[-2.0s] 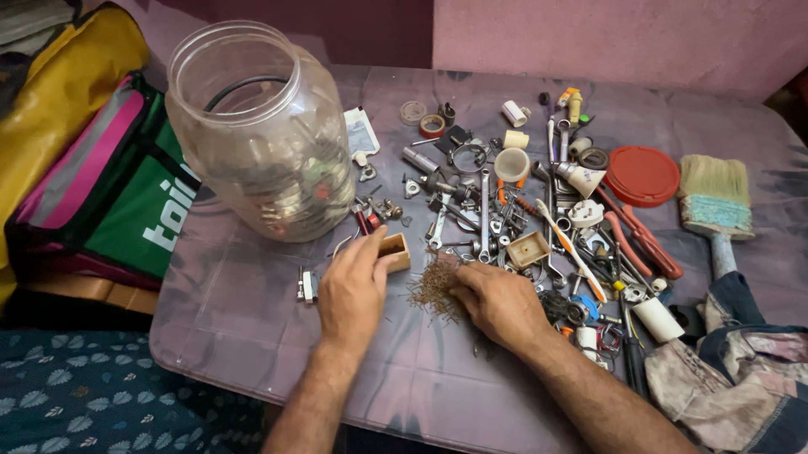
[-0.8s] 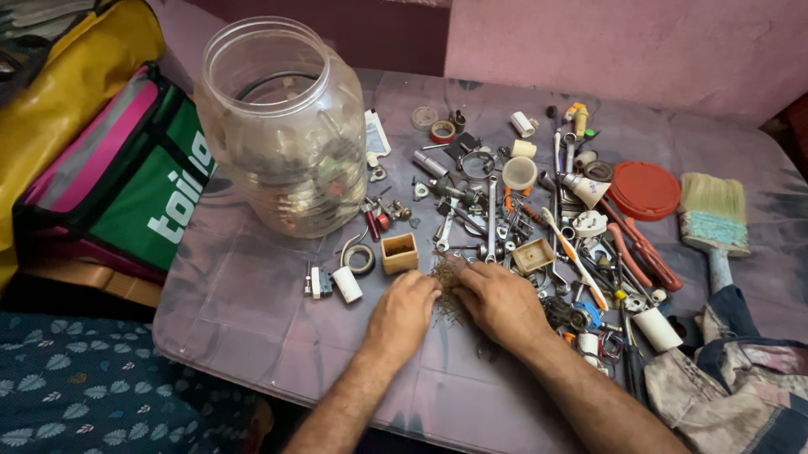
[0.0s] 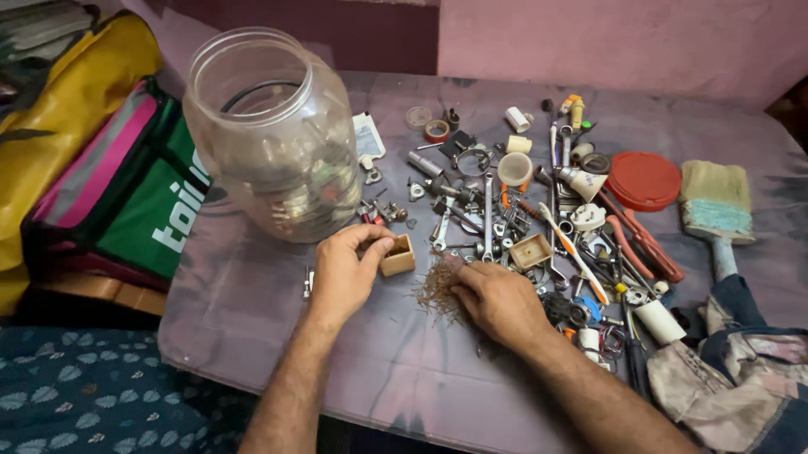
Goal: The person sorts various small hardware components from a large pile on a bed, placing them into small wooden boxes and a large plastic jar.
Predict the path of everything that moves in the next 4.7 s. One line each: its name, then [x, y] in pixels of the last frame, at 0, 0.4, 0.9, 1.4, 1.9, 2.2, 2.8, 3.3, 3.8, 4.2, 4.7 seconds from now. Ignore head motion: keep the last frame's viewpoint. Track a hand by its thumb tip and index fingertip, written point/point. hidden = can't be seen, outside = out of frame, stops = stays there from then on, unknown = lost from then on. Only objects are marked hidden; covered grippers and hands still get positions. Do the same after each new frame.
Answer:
small open wooden box: [396, 255] [396, 255] [396, 255] [396, 255] [404, 253] [406, 255] [414, 260] stops
left hand: [389, 240]/[387, 235] [394, 239]/[393, 234] [394, 240]/[397, 232] [395, 245]/[394, 231] [409, 271]/[390, 233] [405, 272]/[391, 235] [411, 275]/[397, 239] [408, 273]/[394, 237] [410, 273]/[395, 238] [429, 281]/[423, 254] [449, 301]/[456, 276]
right hand: [455, 291]/[462, 282] [457, 292]/[463, 283] [457, 290]/[463, 283] [467, 280]/[459, 263] [448, 295]/[447, 275] [450, 291]/[450, 276] [447, 257]/[444, 256] [418, 252]/[414, 243] [428, 250]/[419, 237] [469, 302]/[473, 278] [468, 301]/[466, 284]

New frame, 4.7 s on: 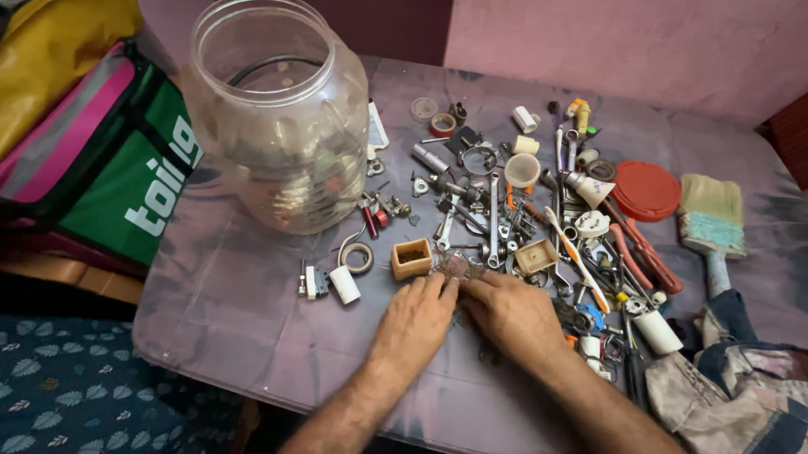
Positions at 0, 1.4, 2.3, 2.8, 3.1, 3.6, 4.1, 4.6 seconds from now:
left hand: [446, 305]/[454, 280] [445, 291]/[443, 287] [400, 261]/[404, 247] [440, 294]/[433, 282] [442, 311]/[440, 291] [440, 312]/[437, 293] [442, 314]/[430, 303] [441, 309]/[431, 298]
right hand: [465, 306]/[464, 288] [467, 304]/[469, 286] [465, 303]/[467, 291] [462, 304]/[463, 292] [460, 302]/[464, 294] [476, 273]/[468, 275] [410, 248]/[408, 239] [447, 249]/[448, 237]

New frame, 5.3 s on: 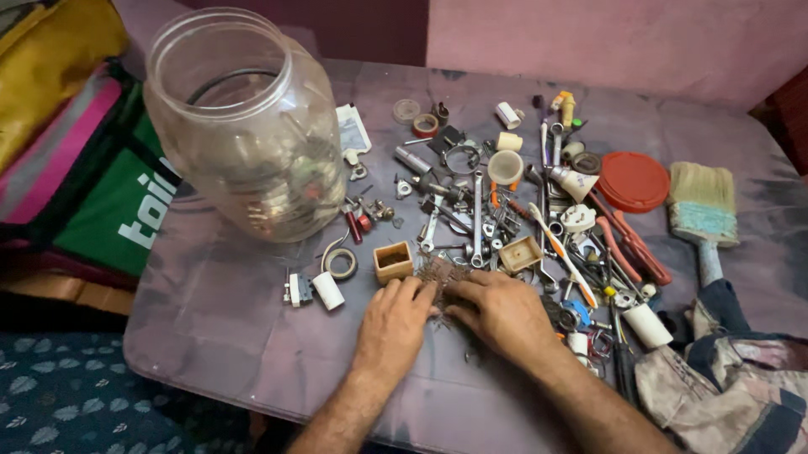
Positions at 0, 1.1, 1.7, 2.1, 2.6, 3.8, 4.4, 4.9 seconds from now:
left hand: [437, 310]/[433, 284] [439, 316]/[430, 295] [436, 315]/[427, 288] [433, 304]/[427, 292] [427, 295]/[426, 287] [384, 258]/[387, 249] [411, 274]/[383, 228] [410, 276]/[388, 230]
right hand: [451, 312]/[454, 291] [407, 247]/[407, 249] [429, 250]/[431, 236] [475, 282]/[479, 272] [481, 280]/[484, 269] [470, 292]/[472, 279] [450, 314]/[448, 289] [447, 308]/[453, 302]

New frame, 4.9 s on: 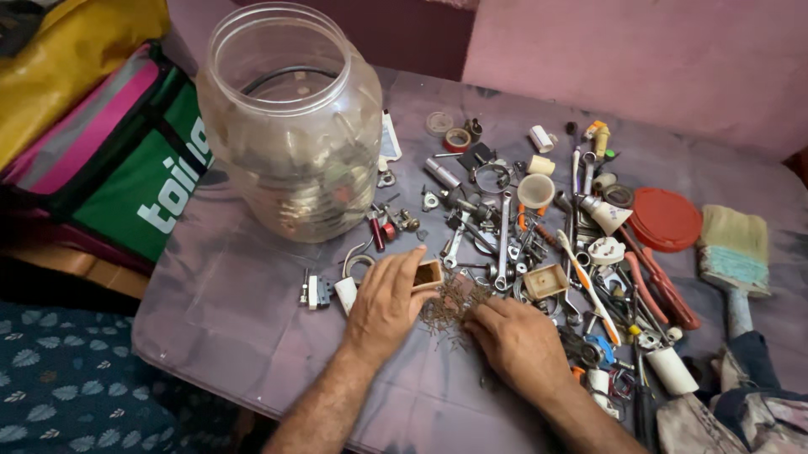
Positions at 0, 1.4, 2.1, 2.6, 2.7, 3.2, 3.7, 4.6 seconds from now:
left hand: [436, 293]/[420, 245] [442, 315]/[420, 257] [434, 294]/[408, 245] [433, 298]/[411, 246] [433, 298]/[411, 246] [432, 299]/[411, 249] [435, 304]/[417, 252] [431, 297]/[401, 244]
right hand: [469, 330]/[476, 325] [441, 279]/[435, 273] [464, 330]/[468, 310] [468, 324]/[474, 315] [468, 323]/[476, 312] [462, 330]/[468, 322] [468, 296]/[470, 299] [469, 299]/[470, 288]

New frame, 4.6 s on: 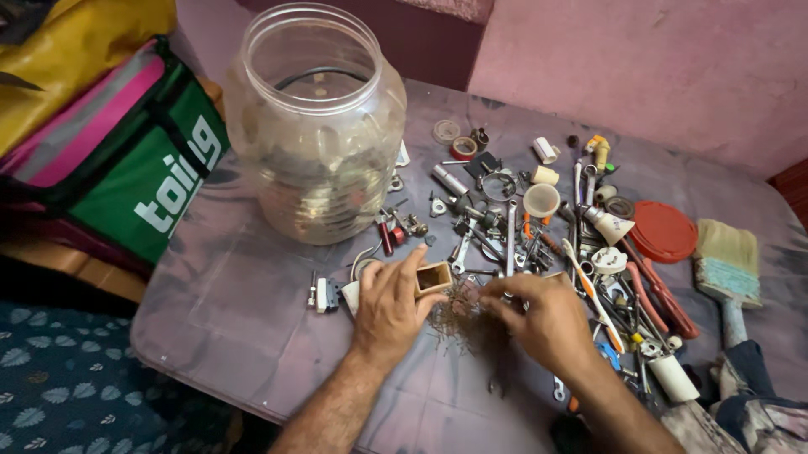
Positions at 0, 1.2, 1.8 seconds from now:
left hand: [447, 300]/[420, 246] [440, 322]/[441, 314] [448, 325]/[443, 318]
right hand: [486, 302]/[486, 291] [473, 336]/[475, 324] [466, 340]/[474, 322]

